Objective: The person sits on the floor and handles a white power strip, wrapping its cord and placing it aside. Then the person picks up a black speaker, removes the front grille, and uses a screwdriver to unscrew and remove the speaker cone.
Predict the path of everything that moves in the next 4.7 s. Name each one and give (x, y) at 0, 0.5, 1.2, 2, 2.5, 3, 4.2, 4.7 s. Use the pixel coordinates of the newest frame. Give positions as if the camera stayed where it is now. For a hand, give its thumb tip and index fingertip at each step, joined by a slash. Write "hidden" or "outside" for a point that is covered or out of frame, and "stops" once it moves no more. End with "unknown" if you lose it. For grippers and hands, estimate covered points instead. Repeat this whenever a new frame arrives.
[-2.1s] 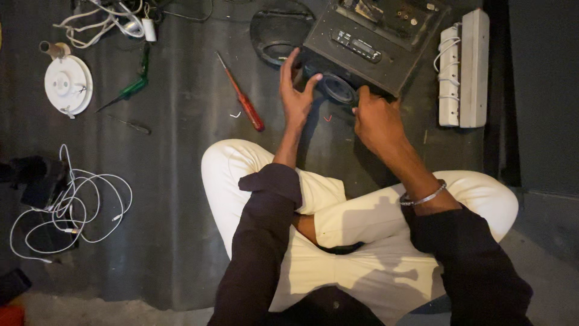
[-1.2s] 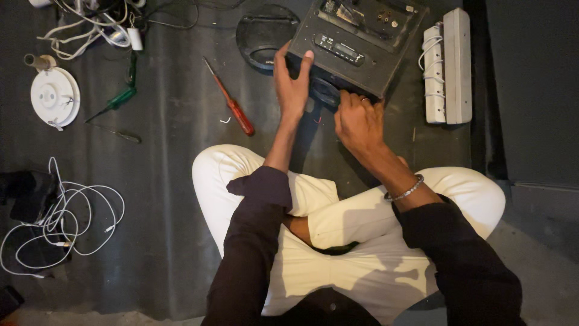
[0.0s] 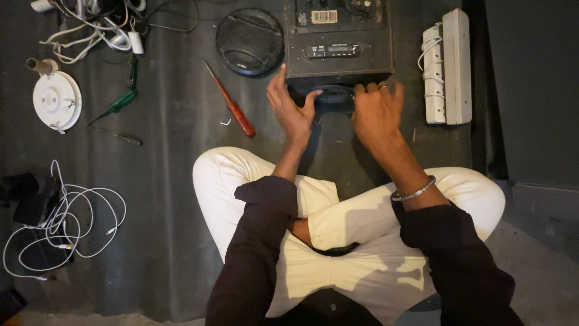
green-handled screwdriver: hidden (344, 120) (332, 110) (326, 116) (323, 117) (323, 117) (312, 118) (313, 117)
left hand: (318, 89)/(282, 66) (314, 87)/(278, 59) (299, 91)/(309, 94) (321, 98)/(319, 90) (318, 95)/(316, 88) (318, 96)/(316, 89) (314, 97)/(315, 89) (312, 94)/(314, 90)
right hand: (358, 101)/(360, 93) (352, 126)/(353, 117) (334, 123)/(344, 116) (325, 130)/(330, 123) (323, 128)/(324, 124) (322, 128)/(322, 124) (312, 132)/(309, 127) (304, 136)/(311, 135)

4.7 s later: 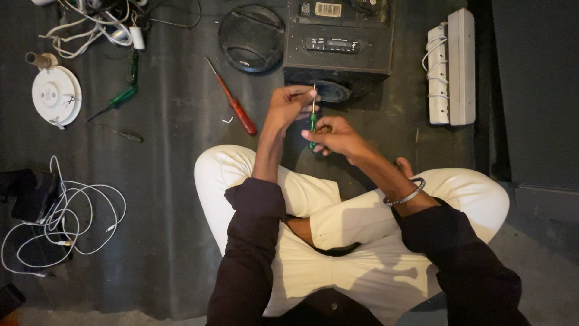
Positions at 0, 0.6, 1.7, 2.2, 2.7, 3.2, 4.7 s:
right hand: (305, 136)/(311, 135) (309, 128)/(304, 125) (315, 127)/(309, 124) (307, 127)/(321, 120) (313, 129)/(311, 125) (308, 127)/(320, 121) (312, 130)/(312, 125)

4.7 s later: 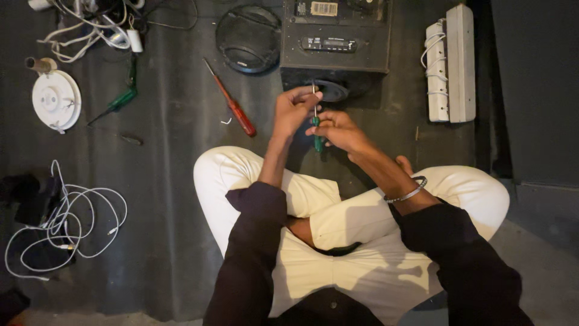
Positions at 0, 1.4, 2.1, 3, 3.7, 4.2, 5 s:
green-handled screwdriver: (316, 119) (316, 126) (316, 122) (317, 130) (337, 98) (332, 107) (338, 108)
round speaker cone: (329, 91) (331, 97) (332, 95) (328, 93) (322, 97) (320, 107) (329, 135)
left hand: (318, 96)/(318, 92) (321, 97)/(315, 96) (325, 95)/(314, 99) (307, 95)/(314, 95) (287, 97)/(286, 98) (297, 103)/(288, 99) (323, 115)/(323, 113)
right hand: (312, 130)/(311, 124) (314, 133)/(312, 126) (316, 133)/(312, 127) (312, 139)/(320, 131) (333, 107)/(341, 94) (338, 117)/(329, 107) (337, 116)/(338, 112)

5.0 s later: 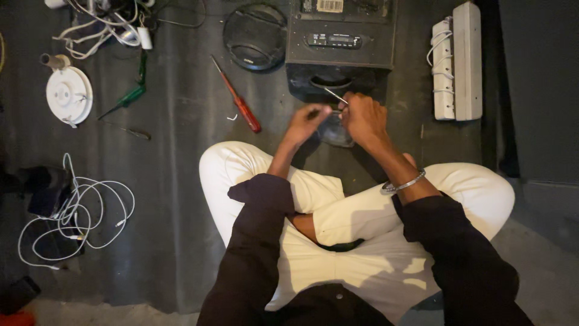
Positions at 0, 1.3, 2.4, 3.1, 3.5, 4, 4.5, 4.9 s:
green-handled screwdriver: (345, 101) (330, 107) (298, 92) (300, 101) (302, 109) (304, 120) (307, 132) (307, 132)
thin speaker wire: hidden hidden hidden hidden (323, 84) (340, 84) (338, 84) (335, 90)
left hand: (329, 109)/(329, 107) (296, 91)/(298, 95) (302, 90)/(299, 91) (307, 104)/(296, 99) (306, 97)/(296, 92) (322, 86)/(322, 89) (328, 95)/(331, 90) (329, 95)/(332, 91)
right hand: (344, 110)/(344, 106) (330, 115)/(330, 108) (322, 101)/(333, 80) (327, 94)/(325, 83) (331, 90)/(333, 83) (325, 123)/(324, 101) (335, 113)/(334, 104) (334, 103)/(337, 97)

